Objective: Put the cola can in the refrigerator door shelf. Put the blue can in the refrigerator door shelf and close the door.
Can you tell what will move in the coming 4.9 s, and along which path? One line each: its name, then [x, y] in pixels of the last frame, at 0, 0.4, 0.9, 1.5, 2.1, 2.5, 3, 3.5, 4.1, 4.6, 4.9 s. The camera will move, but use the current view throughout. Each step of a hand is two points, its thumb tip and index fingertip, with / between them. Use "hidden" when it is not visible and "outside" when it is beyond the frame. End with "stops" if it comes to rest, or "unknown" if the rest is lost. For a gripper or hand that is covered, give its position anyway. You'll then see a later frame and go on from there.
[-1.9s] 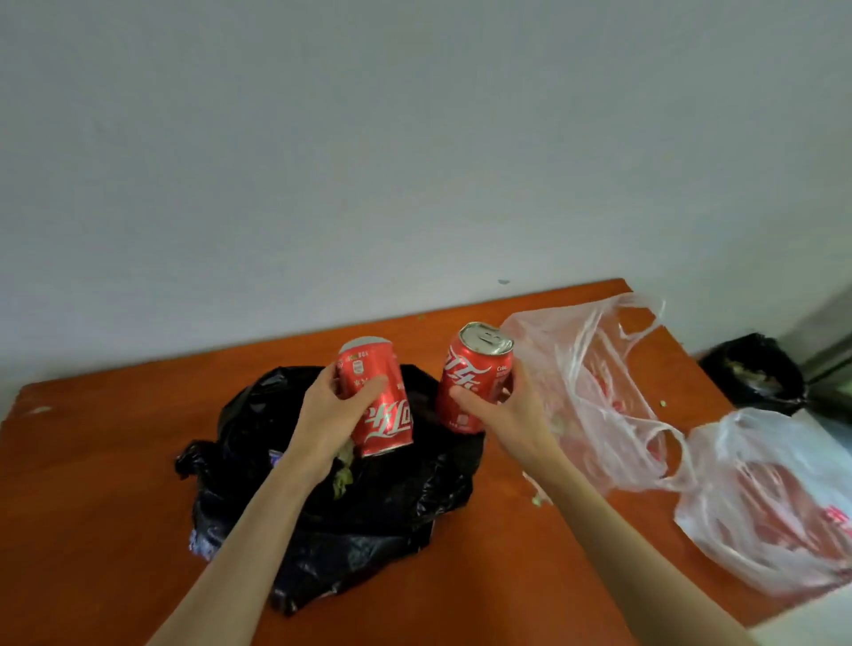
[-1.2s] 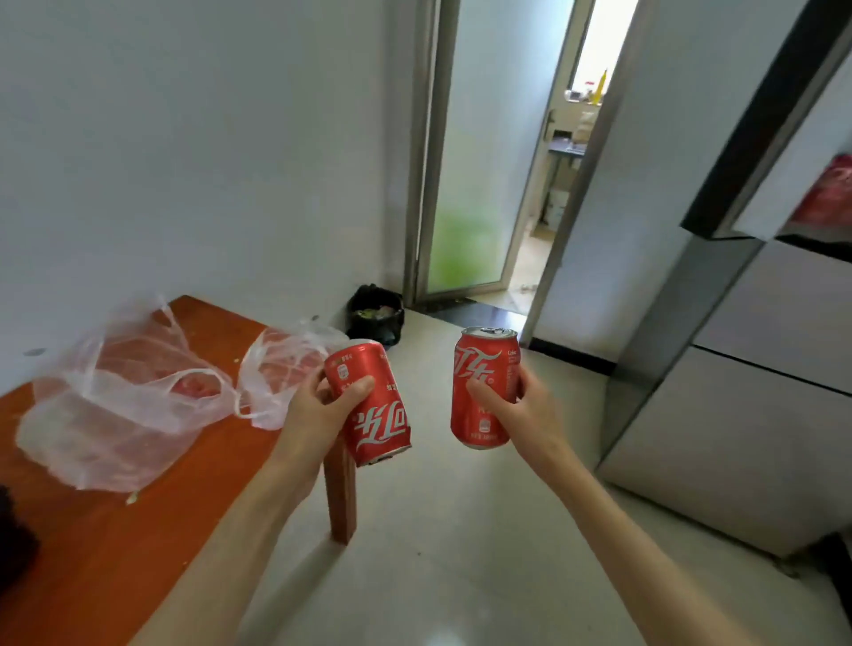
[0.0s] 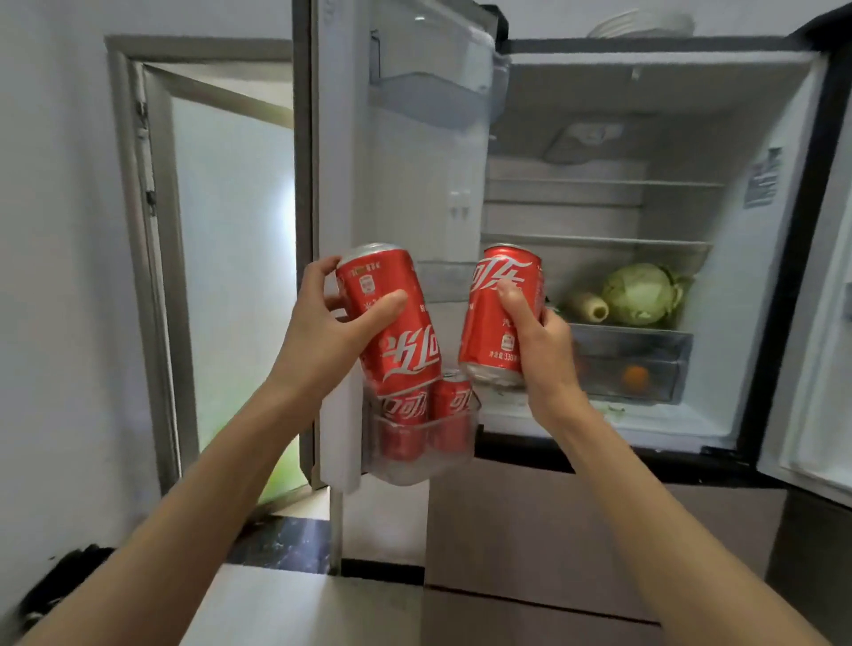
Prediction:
red cola can: [390, 320] [466, 172] [439, 232] [438, 238] [456, 233] [456, 233] [458, 233] [472, 229] [433, 236] hidden hidden
red cola can: [501, 316] [523, 188] [475, 231] [475, 238] [485, 240] [476, 237] [469, 239] [489, 232] [481, 234] hidden hidden
left hand: [400, 292]/[350, 250] [459, 161]/[408, 111] [434, 231]/[396, 196] [432, 235]/[392, 212] [430, 216]/[398, 185] [432, 216]/[418, 201] [439, 224]/[420, 197] [440, 230]/[427, 189] outside unknown
right hand: [495, 288]/[497, 295] [495, 170]/[498, 188] [438, 223]/[445, 215] [442, 232]/[456, 208] [452, 234]/[458, 216] [439, 221]/[455, 212] [443, 229]/[450, 216] [453, 231]/[460, 202] [18, 469]/[55, 353] unknown

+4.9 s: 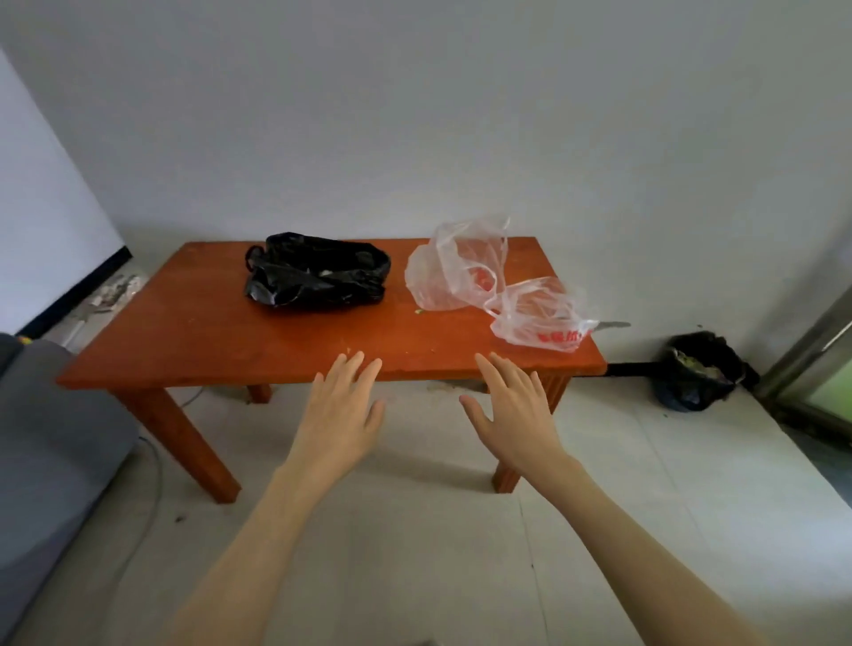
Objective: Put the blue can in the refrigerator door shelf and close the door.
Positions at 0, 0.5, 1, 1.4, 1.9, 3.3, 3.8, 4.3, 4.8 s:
blue can: hidden [290, 268] [290, 268] [290, 268] [291, 268] [320, 234] [363, 253] [447, 347] outside
left hand: [383, 391]/[376, 350] [315, 308]/[308, 286] [276, 259]/[276, 247] [278, 255]/[265, 243] [278, 275]/[267, 271] [275, 234]/[271, 220] [315, 240]/[337, 233] [410, 315]/[449, 287] outside
right hand: [461, 390]/[476, 348] [373, 293]/[382, 270] [309, 257]/[322, 245] [294, 251]/[309, 251] [291, 264]/[289, 258] [310, 234]/[325, 216] [360, 242]/[391, 230] [445, 328]/[491, 315] unknown

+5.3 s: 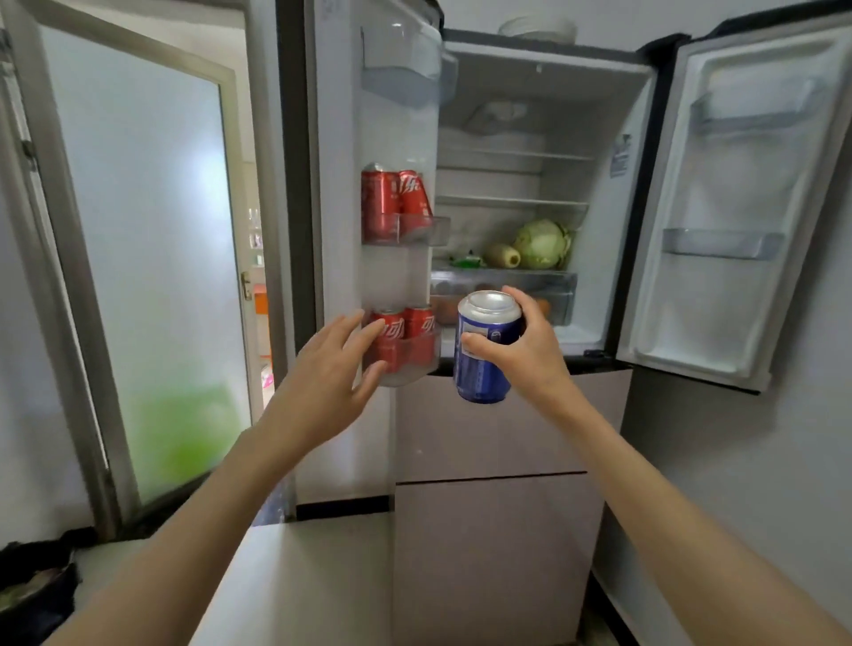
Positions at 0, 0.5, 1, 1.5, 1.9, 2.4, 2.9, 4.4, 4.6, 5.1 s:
blue can: [486, 346] [486, 166] [455, 10] [422, 53] [426, 62] [425, 61] [425, 61] hidden hidden hidden
refrigerator door with torn white paper: [366, 180] [366, 180] [366, 180] [366, 180] [366, 180] [366, 192] [362, 198] [493, 203] [484, 200] [474, 211]
left hand: [386, 365]/[381, 318] [428, 169]/[428, 129] [418, 78]/[411, 28] [411, 75]/[408, 23] [413, 71]/[412, 16] [351, 144]/[326, 95] [366, 168]/[342, 121] [535, 210]/[542, 178] [517, 228]/[517, 192] [506, 254]/[513, 205]
right hand: [463, 337]/[495, 285] [462, 165]/[489, 121] [431, 12]/outside [396, 32]/outside [405, 11]/[400, 44] [409, 143]/[406, 109] [393, 213]/[386, 199] [524, 251]/[541, 223] [530, 252]/[543, 227] [529, 253]/[547, 241]

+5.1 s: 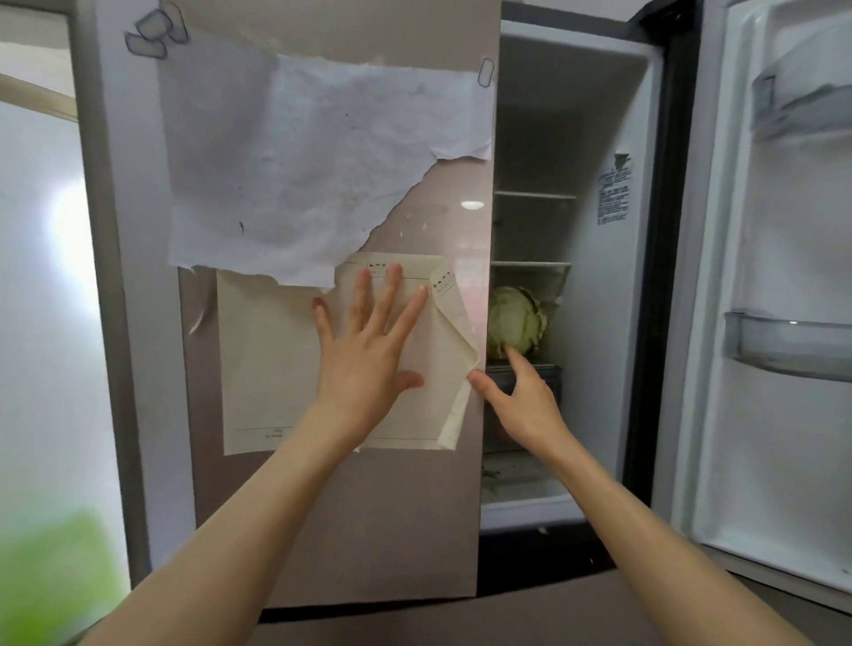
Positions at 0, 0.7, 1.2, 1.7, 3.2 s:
refrigerator door with torn white paper: [333, 293] [476, 279] stops
refrigerator door with blue sticker: [779, 293] [779, 293] [779, 293] outside [607, 275]
left hand: [422, 374]/[421, 278] [463, 352]/[463, 289] outside outside [414, 340]/[405, 287]
right hand: [468, 368]/[505, 338] [548, 371]/[569, 330] outside outside [508, 319]/[511, 271]

